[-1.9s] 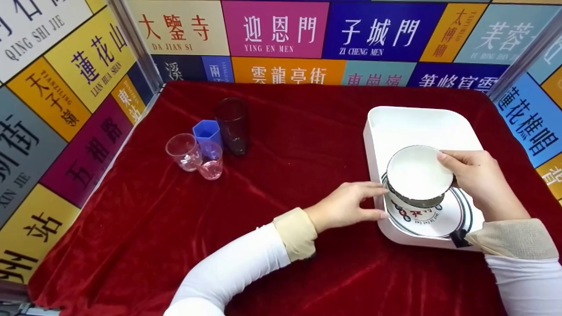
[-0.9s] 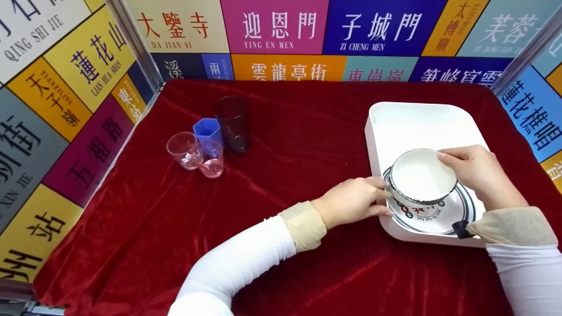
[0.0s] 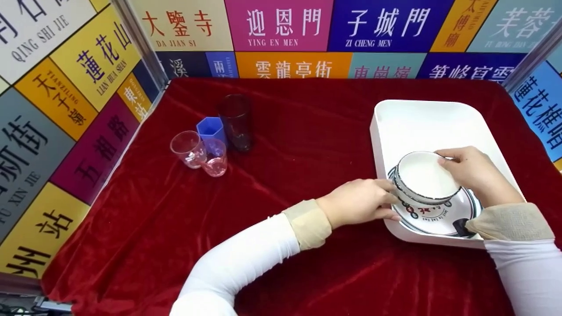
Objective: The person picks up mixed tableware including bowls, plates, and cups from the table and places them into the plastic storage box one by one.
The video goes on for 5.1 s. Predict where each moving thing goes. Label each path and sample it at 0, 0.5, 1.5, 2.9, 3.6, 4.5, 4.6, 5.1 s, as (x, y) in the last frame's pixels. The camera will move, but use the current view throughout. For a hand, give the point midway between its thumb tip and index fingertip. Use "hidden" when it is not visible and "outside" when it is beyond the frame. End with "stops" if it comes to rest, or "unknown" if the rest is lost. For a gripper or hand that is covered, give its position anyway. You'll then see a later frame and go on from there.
white bowl with dark green outside: (427, 177) (427, 178) (414, 187) stops
left hand: (402, 210) (403, 210) (391, 199) (350, 172) (331, 161) (310, 149) (308, 148) (297, 143)
right hand: (439, 152) (437, 148) (434, 141) (414, 146) (404, 149) (399, 151) stops

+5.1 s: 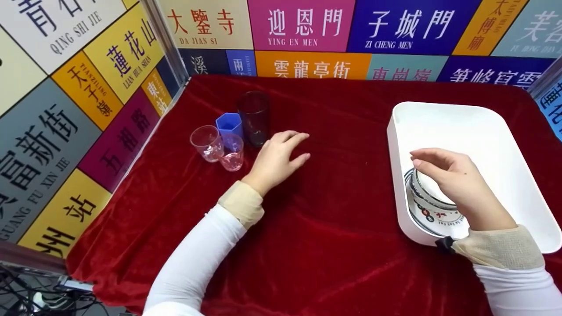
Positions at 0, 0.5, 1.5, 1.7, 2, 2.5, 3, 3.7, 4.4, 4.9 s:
tall smoky grey tumbler: (255, 118) (255, 118) (255, 118) (255, 118) (255, 118) (255, 118) (259, 114) (259, 113) (283, 120) (300, 127)
left hand: (314, 141) (304, 137) (276, 117) (271, 113) (263, 106) (257, 102) (258, 103) (260, 106) (283, 109) (301, 116)
right hand: (415, 154) (416, 155) (413, 157) (412, 159) (411, 159) (411, 161) (410, 162) stops

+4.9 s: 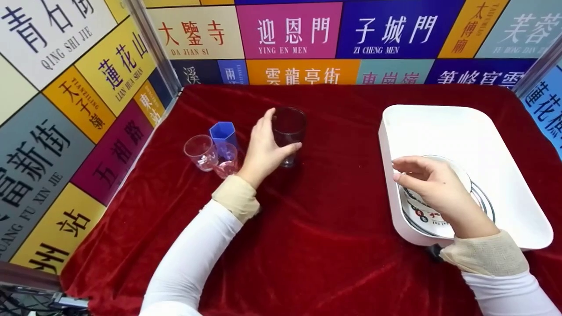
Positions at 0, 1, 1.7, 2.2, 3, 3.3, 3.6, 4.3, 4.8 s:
tall smoky grey tumbler: (289, 134) (326, 149) (344, 159) (359, 165) (366, 167) (366, 168) (367, 165) (398, 137) (419, 121)
left hand: (292, 122) (331, 138) (349, 148) (362, 156) (369, 159) (368, 159) (367, 157) (357, 162) (349, 164)
right hand: (397, 165) (391, 161) (381, 156) (376, 153) (371, 156) (370, 156) (372, 153) (412, 121) (432, 103)

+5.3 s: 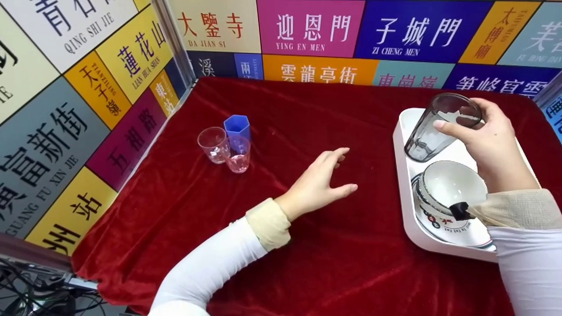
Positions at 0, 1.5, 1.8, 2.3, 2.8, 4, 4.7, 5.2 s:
tall smoky grey tumbler: (441, 126) (432, 139) stops
left hand: (357, 163) (353, 166) (353, 166) (350, 166) (352, 167) (338, 162) (322, 158) (305, 154)
right hand: (454, 108) (440, 118) (440, 118) (437, 123) (439, 125) (434, 122) (422, 135) (413, 142)

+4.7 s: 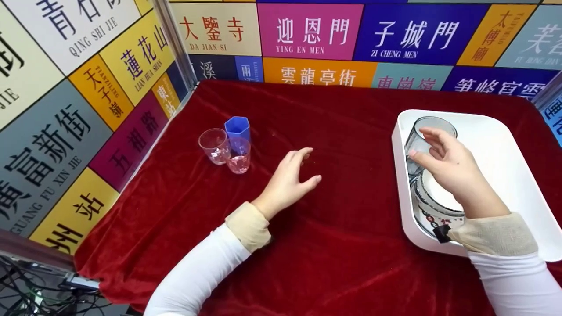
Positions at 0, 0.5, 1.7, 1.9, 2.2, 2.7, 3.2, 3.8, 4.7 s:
left hand: (321, 159) (304, 154) (262, 147) (256, 147) (251, 145) (248, 143) (251, 141) (251, 142) (252, 149)
right hand: (419, 135) (411, 142) (405, 146) (400, 148) (400, 149) (401, 151) (401, 153) stops

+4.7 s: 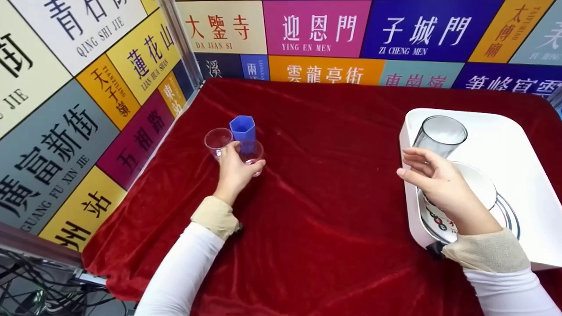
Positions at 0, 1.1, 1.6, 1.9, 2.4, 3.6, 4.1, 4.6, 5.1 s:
small pink transparent cup: (251, 155) (258, 157) (272, 158) (282, 158) (297, 162) (339, 171) (350, 175) (359, 178) (367, 183)
left hand: (257, 149) (264, 153) (279, 156) (290, 156) (306, 158) (346, 169) (359, 173) (367, 177) (375, 183)
right hand: (406, 156) (408, 156) (407, 159) (402, 160) (398, 161) (388, 167) (381, 168) (375, 173) (373, 179)

